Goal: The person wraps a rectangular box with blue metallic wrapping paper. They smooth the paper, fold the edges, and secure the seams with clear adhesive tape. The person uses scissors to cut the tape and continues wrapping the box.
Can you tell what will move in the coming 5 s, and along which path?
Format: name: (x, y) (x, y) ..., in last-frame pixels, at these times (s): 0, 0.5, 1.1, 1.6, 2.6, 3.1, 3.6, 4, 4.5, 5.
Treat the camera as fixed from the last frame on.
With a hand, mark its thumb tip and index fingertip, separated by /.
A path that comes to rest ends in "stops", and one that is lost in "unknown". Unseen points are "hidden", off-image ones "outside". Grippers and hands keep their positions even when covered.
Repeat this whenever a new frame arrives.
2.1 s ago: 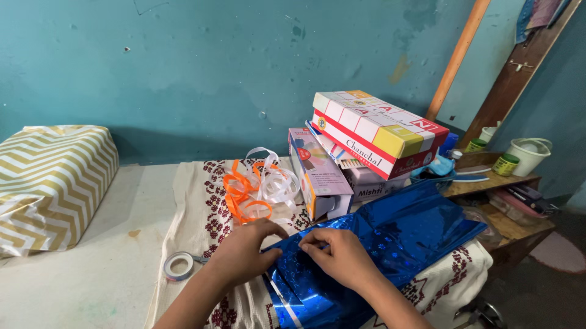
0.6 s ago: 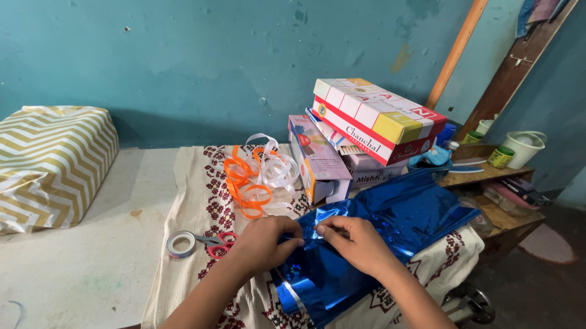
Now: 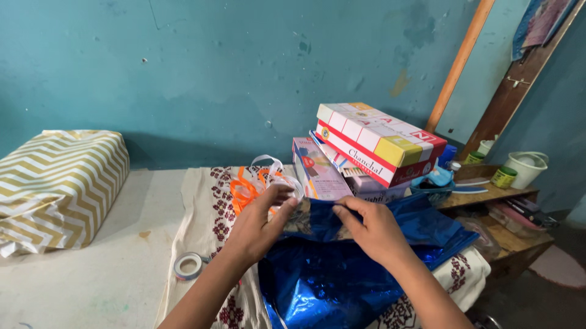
blue metallic wrapping paper with silver back: (348, 260) (339, 240) (355, 247) (352, 243) (271, 181) (279, 222) (264, 229) (242, 231) (219, 245) (207, 255)
blue metallic wrapping paper: hidden hidden hidden hidden (396, 261) (389, 282) (412, 279) (442, 275) (397, 238) (397, 238)
left hand: (296, 202)/(291, 191) (294, 191)/(291, 187) (339, 233)/(326, 176) (331, 200)/(332, 191) (200, 121)/(197, 128) (207, 152)/(197, 148) (182, 139)/(181, 138) (100, 129)/(110, 139) (67, 155)/(76, 153) (51, 165)/(54, 148)
right hand: (336, 212)/(338, 208) (347, 188)/(354, 178) (348, 237)/(348, 221) (360, 248)/(349, 238) (396, 225)/(380, 215) (375, 239)/(350, 228) (349, 254)/(337, 255) (381, 249)/(373, 248) (345, 204)/(355, 173) (306, 175)/(311, 174)

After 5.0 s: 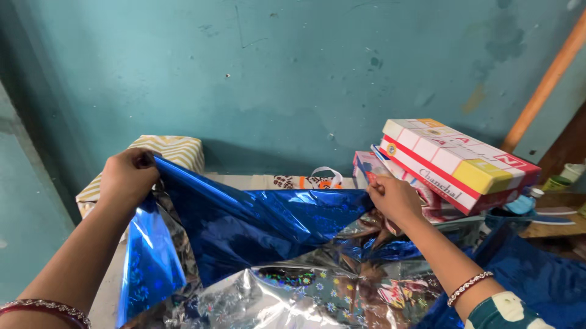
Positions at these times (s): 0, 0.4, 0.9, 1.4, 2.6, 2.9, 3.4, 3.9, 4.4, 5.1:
blue metallic wrapping paper with silver back: (275, 260) (266, 259) (280, 252) (279, 243) (278, 241) (281, 243) (298, 249) (305, 252) (300, 247) (290, 239)
left hand: (154, 169)/(156, 154) (160, 162)/(157, 167) (233, 167)/(225, 160) (264, 173)/(238, 176) (267, 167)/(264, 180) (261, 168)/(261, 178) (246, 160)/(255, 169) (228, 159)/(236, 169) (200, 157)/(201, 169) (236, 156)/(241, 160)
right hand: (369, 189)/(373, 188) (334, 181)/(331, 179) (256, 179)/(264, 158) (275, 168)/(269, 171) (272, 174)/(276, 169) (274, 177)/(276, 170) (292, 190)/(291, 186) (296, 213)/(305, 200) (327, 216)/(327, 206) (324, 199)/(308, 186)

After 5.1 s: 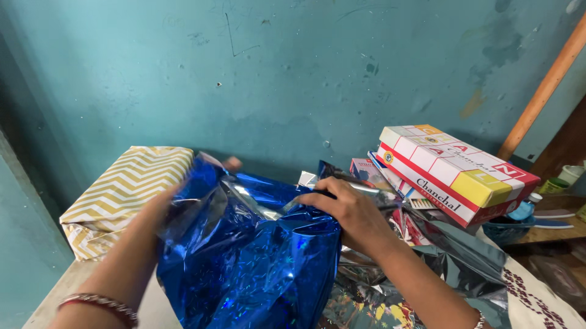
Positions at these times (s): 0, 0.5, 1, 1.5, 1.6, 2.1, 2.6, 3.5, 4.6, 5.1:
blue metallic wrapping paper with silver back: (284, 256) (286, 248) (282, 223) (326, 233) (337, 235) (343, 237) (299, 228) (331, 262) (285, 261) (293, 264)
blue metallic wrapping paper: hidden hidden hidden hidden hidden (412, 292) (449, 310) (494, 309) (472, 318) (484, 321)
left hand: (227, 168)/(233, 171) (234, 185)/(220, 188) (194, 166)/(178, 172) (237, 177)/(220, 184) (256, 182)/(240, 186) (306, 194)/(292, 141) (376, 248)/(373, 245) (322, 212)/(324, 209) (381, 259)/(378, 229) (350, 228)/(353, 231)
right hand: (318, 214)/(302, 201) (330, 234)/(322, 225) (376, 242)/(368, 236) (444, 261)/(433, 252) (454, 266)/(443, 256) (489, 292)/(435, 253) (411, 284)/(391, 236) (476, 289)/(459, 282) (425, 280)/(425, 237) (449, 282)/(438, 268)

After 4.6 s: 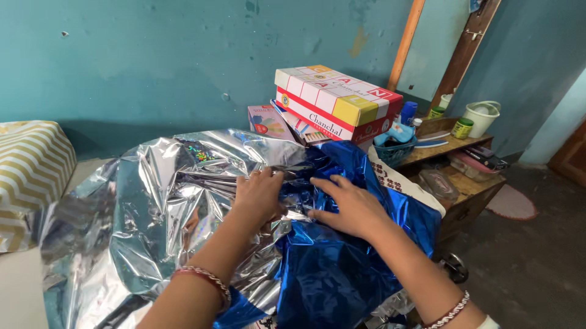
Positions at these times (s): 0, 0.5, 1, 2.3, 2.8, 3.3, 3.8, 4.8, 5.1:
blue metallic wrapping paper with silver back: (183, 228) (195, 230) (215, 229) (199, 237) (182, 241) (175, 239) (183, 251) (191, 226) (131, 211)
blue metallic wrapping paper: (353, 238) (367, 239) (410, 243) (382, 228) (384, 237) (408, 259) hidden hidden hidden
left hand: (281, 207)/(278, 180) (251, 184)/(256, 187) (215, 161)/(218, 159) (242, 187)/(255, 183) (212, 172)/(225, 172) (217, 184)/(226, 183) (136, 226)/(122, 193) (75, 239)/(79, 226) outside/(14, 134)
right hand: (314, 216)/(314, 178) (340, 213)/(331, 203) (387, 213)/(379, 211) (338, 207)/(339, 182) (333, 243)/(324, 236) (355, 202)/(352, 190) (285, 192)/(288, 172) (300, 147)/(293, 137) (292, 145)/(290, 122)

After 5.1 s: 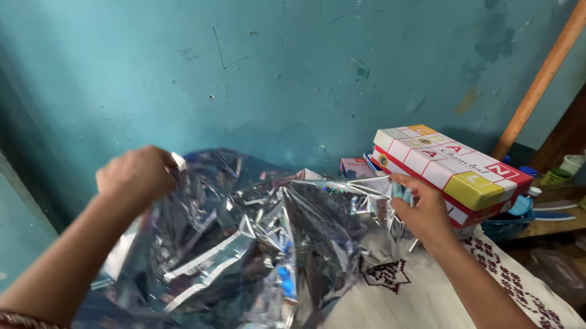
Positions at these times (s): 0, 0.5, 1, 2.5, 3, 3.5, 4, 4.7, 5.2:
blue metallic wrapping paper with silver back: (247, 247) (219, 196) (198, 214) (187, 226) (161, 226) (155, 227) (151, 225) (184, 219) (264, 231)
bunch of orange and white ribbons: hidden hidden hidden hidden (313, 233) (316, 227) (320, 225) (343, 240) (483, 240)
left hand: (166, 184)/(177, 173) (115, 135)/(106, 131) (233, 146)/(219, 130) (323, 268)/(294, 205) (244, 209)/(253, 220) (234, 211)/(244, 221) (228, 216)/(238, 229) (268, 218)/(251, 198) (390, 234)/(383, 207)
right hand: (393, 202)/(392, 178) (371, 193)/(368, 171) (355, 210)/(357, 189) (330, 202)/(329, 188) (322, 224)/(322, 214) (300, 246)/(294, 211) (311, 218)/(322, 195) (355, 231)/(351, 227) (494, 226)/(491, 216)

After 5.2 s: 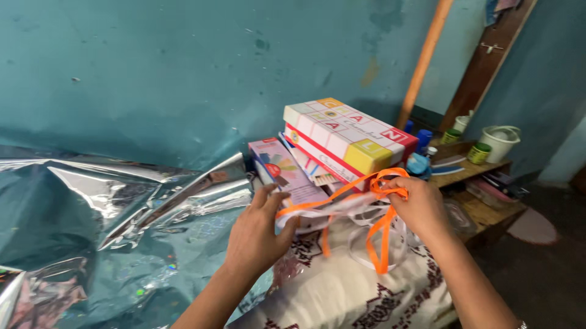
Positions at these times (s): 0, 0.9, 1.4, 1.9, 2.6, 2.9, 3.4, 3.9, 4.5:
blue metallic wrapping paper with silver back: (119, 247) (119, 247) (119, 247) (97, 253) (24, 278) (27, 288) (22, 309) outside outside
bunch of orange and white ribbons: (380, 210) (383, 241) (390, 239) (395, 242) stops
left hand: (292, 220)/(284, 193) (322, 249)/(315, 232) (255, 236)/(252, 221) (177, 272)/(160, 245) (180, 307)/(177, 282) (185, 307)/(178, 275) (173, 316)/(172, 290) outside/(166, 316) (182, 311)/(164, 295)
right hand: (390, 194)/(388, 185) (331, 249)/(330, 233) (386, 226)/(387, 194) (263, 256)/(265, 233) (208, 303)/(217, 285) (216, 289)/(229, 274) (216, 327)/(212, 284) (229, 326)/(223, 298) (204, 259)/(206, 252)

